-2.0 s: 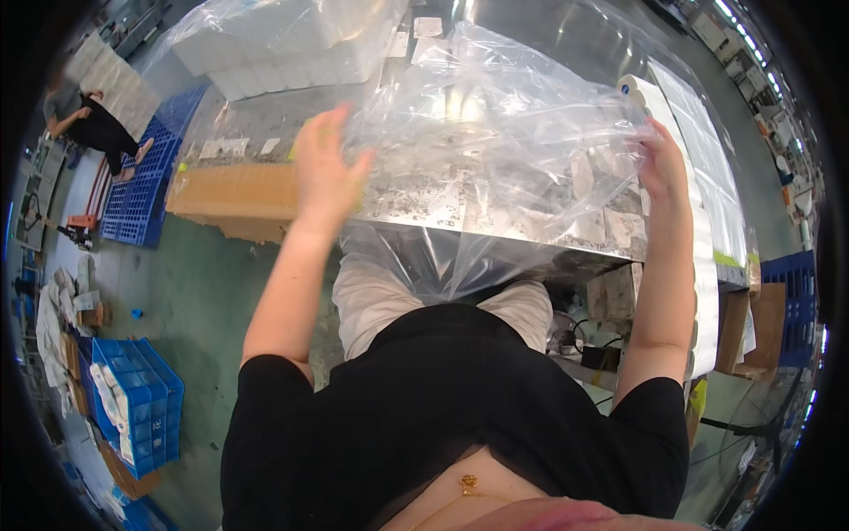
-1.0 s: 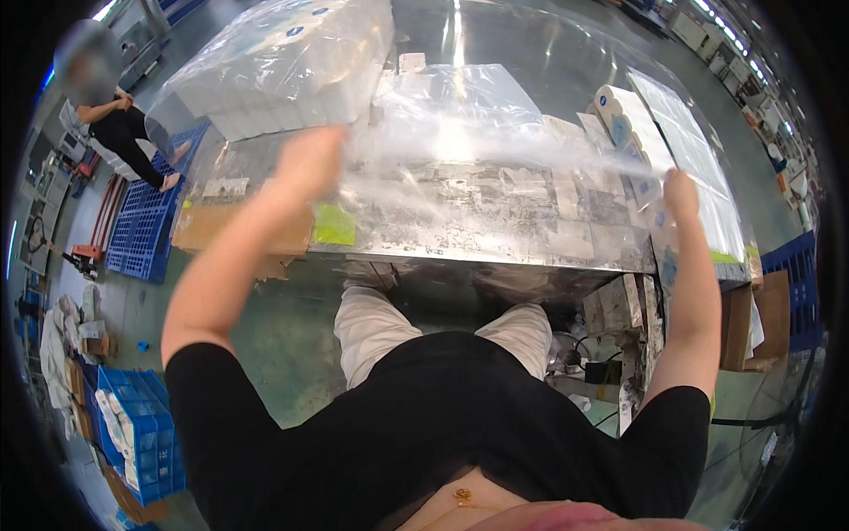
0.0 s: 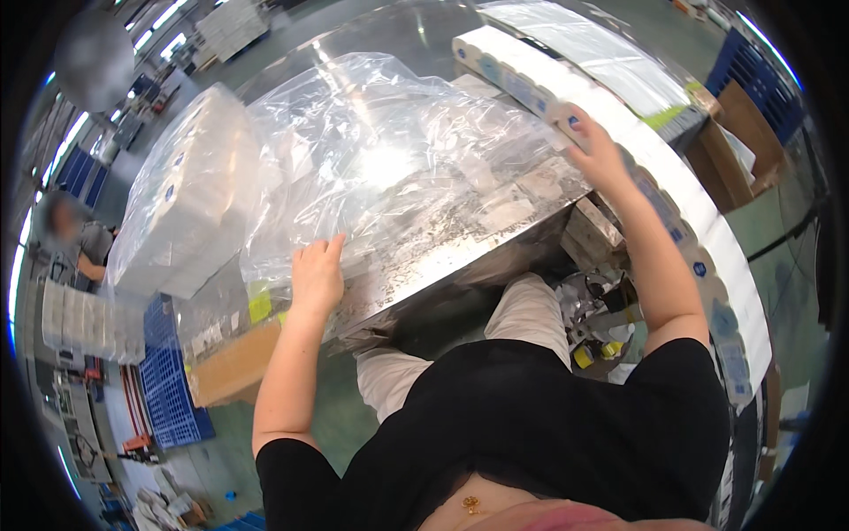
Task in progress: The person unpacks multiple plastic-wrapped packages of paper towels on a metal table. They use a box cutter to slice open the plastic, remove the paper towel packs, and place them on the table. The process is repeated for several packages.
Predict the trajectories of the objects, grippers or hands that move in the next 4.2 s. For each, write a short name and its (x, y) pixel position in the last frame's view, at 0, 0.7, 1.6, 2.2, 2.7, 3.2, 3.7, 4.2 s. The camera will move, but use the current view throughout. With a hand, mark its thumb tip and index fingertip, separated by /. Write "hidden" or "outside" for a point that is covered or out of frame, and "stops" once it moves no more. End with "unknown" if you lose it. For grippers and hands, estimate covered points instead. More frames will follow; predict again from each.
large clear plastic bag: (385, 159) (382, 165) (353, 133) (355, 212) (399, 172) (419, 165) (396, 176) (392, 171)
wrapped pack of paper rolls: (617, 146) (541, 175) (579, 214) (412, 139) (312, 114) stops
wrapped pack of paper rolls: (723, 299) (723, 299) (723, 299) (723, 299) (723, 299) (600, 134) (569, 156) (555, 216)
left hand: (327, 261)/(336, 237) (352, 233)/(348, 231) (303, 171)/(306, 163) (358, 295)/(370, 253) (399, 247)/(406, 234) (379, 238)/(381, 232) stops
right hand: (580, 144)/(580, 112) (557, 177)/(565, 175) (608, 244)/(569, 223) (446, 220)/(426, 214) (451, 282)/(432, 276) (660, 164)/(660, 168) (606, 202)/(590, 206) (581, 266)/(569, 242)

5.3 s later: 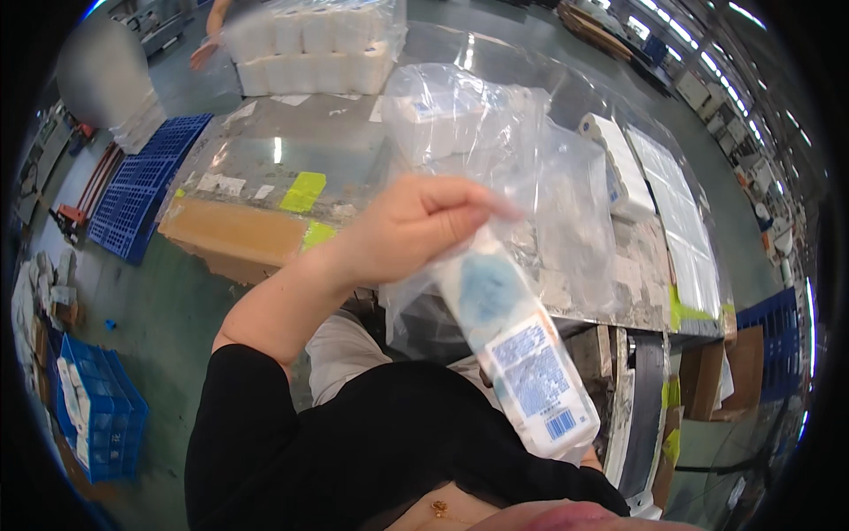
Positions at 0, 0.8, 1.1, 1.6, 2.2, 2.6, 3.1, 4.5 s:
large clear plastic bag: (491, 186) (467, 182) (478, 186) (502, 198) (495, 195) (484, 195) (487, 197) (476, 199)
wrapped pack of paper rolls: (511, 339) (478, 124) stops
wrapped pack of paper rolls: hidden (662, 427) (662, 427) (662, 356) (650, 277) (645, 265) (652, 270) (659, 254)
left hand: (484, 209)/(510, 213) (457, 281)/(468, 282) (441, 246)/(444, 245) (429, 215)/(436, 213) (433, 215)/(438, 213) (427, 217)/(433, 215) (425, 217)/(431, 216) (524, 224)/(547, 200)
right hand: (570, 345)/(539, 329) (463, 156)/(463, 150) (487, 259)/(481, 237) (681, 378)/(686, 374) (641, 312)/(635, 317) (604, 320)/(600, 321) (617, 314)/(623, 311) (581, 278)/(582, 262)

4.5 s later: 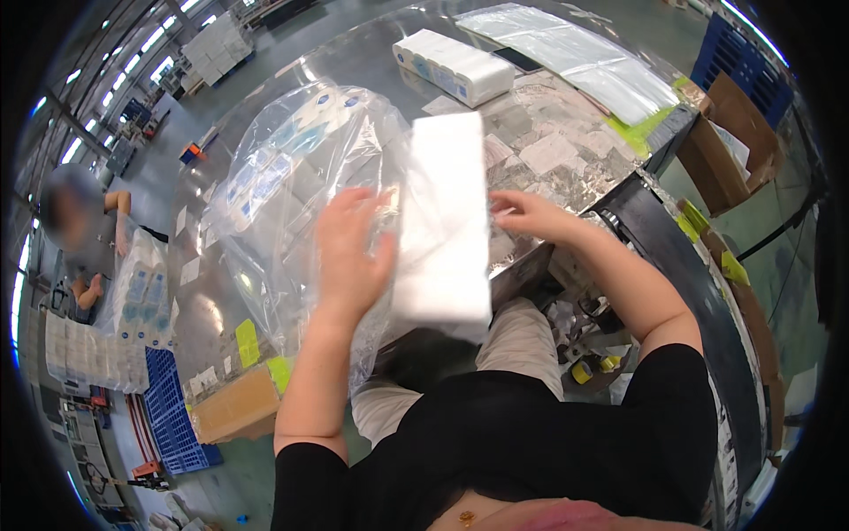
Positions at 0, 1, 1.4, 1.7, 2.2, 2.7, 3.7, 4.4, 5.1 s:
wrapped pack of paper rolls: (444, 223) (443, 206) (421, 255) (393, 286) (392, 283) (391, 283) (413, 270) (419, 244) (447, 275)
slim silver and black pen-like tool: hidden (575, 111) (547, 157) (479, 323) (432, 337) (429, 334) (462, 324) (585, 111) (585, 111)
left hand: (384, 238)/(380, 200) (430, 217)/(422, 183) (434, 206)/(426, 178) (435, 286)/(433, 254) (439, 333)/(448, 311) (438, 334)/(448, 312) (431, 336)/(443, 309) (431, 338)/(426, 301) (475, 389)/(462, 334)
right hand: (504, 209)/(497, 190) (589, 123)/(590, 121) (572, 159)/(565, 147) (557, 287)/(540, 278) (524, 298)/(513, 289) (523, 297)/(514, 289) (526, 295)/(506, 294) (619, 72)/(606, 55) (534, 275)/(517, 273)

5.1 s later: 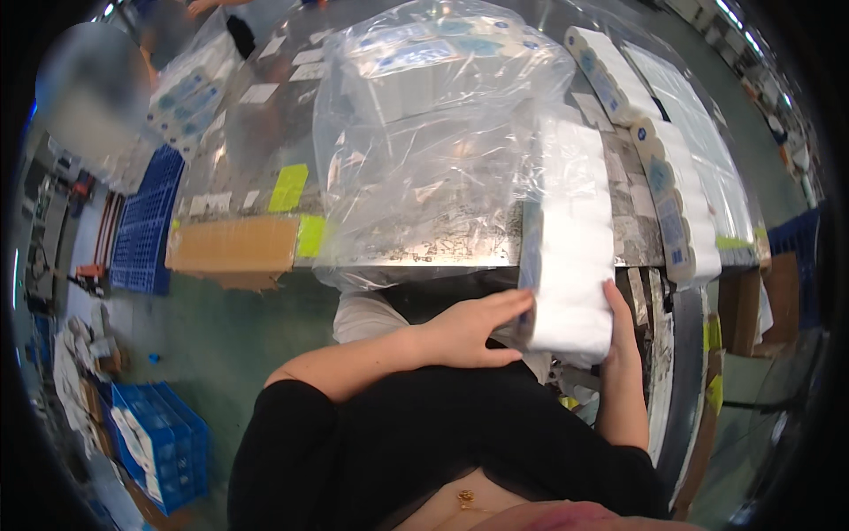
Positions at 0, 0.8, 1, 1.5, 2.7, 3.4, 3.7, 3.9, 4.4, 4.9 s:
large clear plastic bag: (431, 139) (435, 121) (430, 128) (447, 112) (472, 130) (469, 131) (464, 133) (465, 136) (468, 127) (463, 122)
wrapped pack of paper rolls: (568, 239) (562, 272) (595, 265) (498, 299) (470, 81) stops
wrapped pack of paper rolls: (677, 199) (677, 199) (677, 199) (677, 199) (677, 199) (641, 191) (634, 185) (636, 186) (589, 261) (572, 238)
left hand: (513, 353)/(531, 297) (441, 218)/(447, 193) (420, 199)/(429, 166) (411, 107)/(423, 111) (429, 214)/(437, 206) (428, 200)/(433, 193) (429, 200)/(433, 195) (430, 199)/(434, 194) stops
right hand: (603, 286)/(582, 277) (606, 291)/(581, 270) (621, 289)/(600, 269) (618, 288)/(596, 272) (599, 237)/(585, 225) (640, 252)/(639, 253) (611, 251)/(605, 252) (612, 250)/(605, 255) (615, 315)/(596, 307) (591, 259)/(591, 246)

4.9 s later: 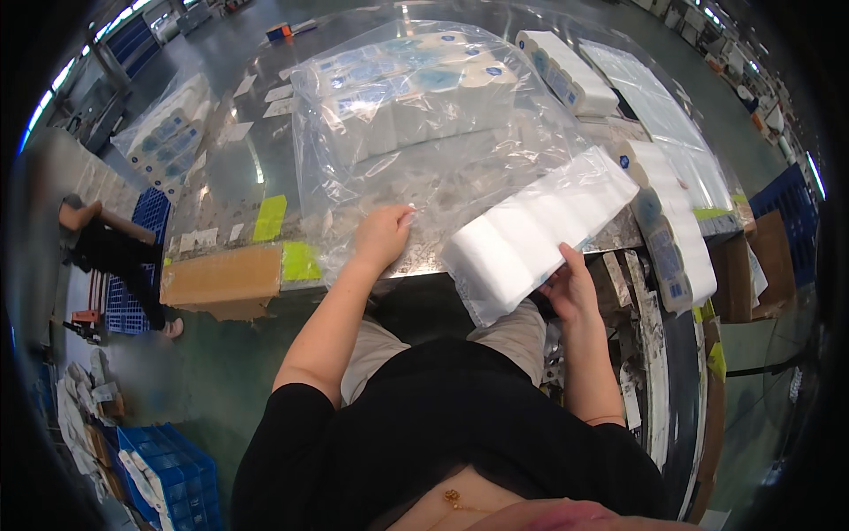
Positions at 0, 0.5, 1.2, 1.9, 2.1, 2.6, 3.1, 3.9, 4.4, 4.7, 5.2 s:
large clear plastic bag: (424, 139) (421, 133) (427, 109) (394, 140) (411, 137) (439, 147) (441, 147) (426, 141) (415, 115) (392, 113) (411, 124)
wrapped pack of paper rolls: (541, 232) (569, 274) (532, 251) (450, 120) (433, 123) (426, 112) stops
wrapped pack of paper rolls: (667, 223) (667, 223) (667, 223) (667, 223) (667, 223) (638, 165) (631, 171) (574, 237) (573, 248) (476, 290) (431, 139)
left hand: (407, 217)/(409, 212) (402, 217)/(405, 213) (390, 98)/(415, 94) (411, 211)/(431, 194) (417, 236)/(433, 222) (397, 217)/(400, 214) (399, 216)/(403, 211) (401, 217)/(404, 213) (395, 166)/(409, 171) (346, 140)/(389, 143) (406, 199)/(430, 193)
right hand: (562, 248)/(563, 237) (591, 314)/(584, 282) (565, 211)/(546, 200) (498, 178)/(488, 171) (478, 155)/(470, 137) (658, 206)/(656, 196) (657, 234)/(659, 236) (590, 266)/(574, 255) (625, 251)/(584, 224) (563, 268)/(526, 254) (508, 210)/(519, 192)

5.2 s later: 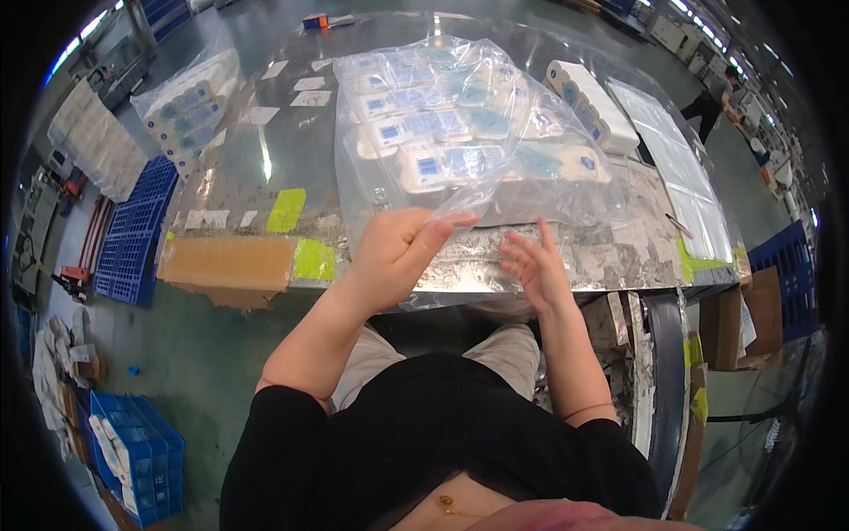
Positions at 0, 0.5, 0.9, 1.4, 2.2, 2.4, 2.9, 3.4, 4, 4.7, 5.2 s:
large clear plastic bag: (464, 146) (466, 148) (468, 146) (462, 146) (462, 146) (469, 143) (452, 143) (460, 141) (461, 124) (415, 143) (458, 145)
wrapped pack of paper rolls: (592, 106) (592, 106) (592, 106) (592, 106) (598, 113) (603, 127) (604, 233) (574, 281) (593, 301) (471, 91) (437, 58)
left hand: (451, 221)/(470, 218) (452, 225)/(456, 220) (426, 212)/(424, 214) (425, 217)/(424, 217) (424, 219)/(421, 219) (429, 216)/(423, 217) (429, 210)/(425, 212) (435, 212)/(431, 213) (405, 119)/(417, 120) (524, 184)/(546, 173) (508, 259)/(513, 247)
right hand: (527, 240)/(537, 223) (477, 234)/(471, 208) (611, 228)/(606, 230) (597, 170)/(614, 165) (596, 163)/(594, 169) (595, 181)/(593, 183) (529, 314)/(522, 320) (571, 313)/(561, 297) (614, 291)/(584, 259) (500, 142)/(496, 128) (418, 115)/(420, 89)

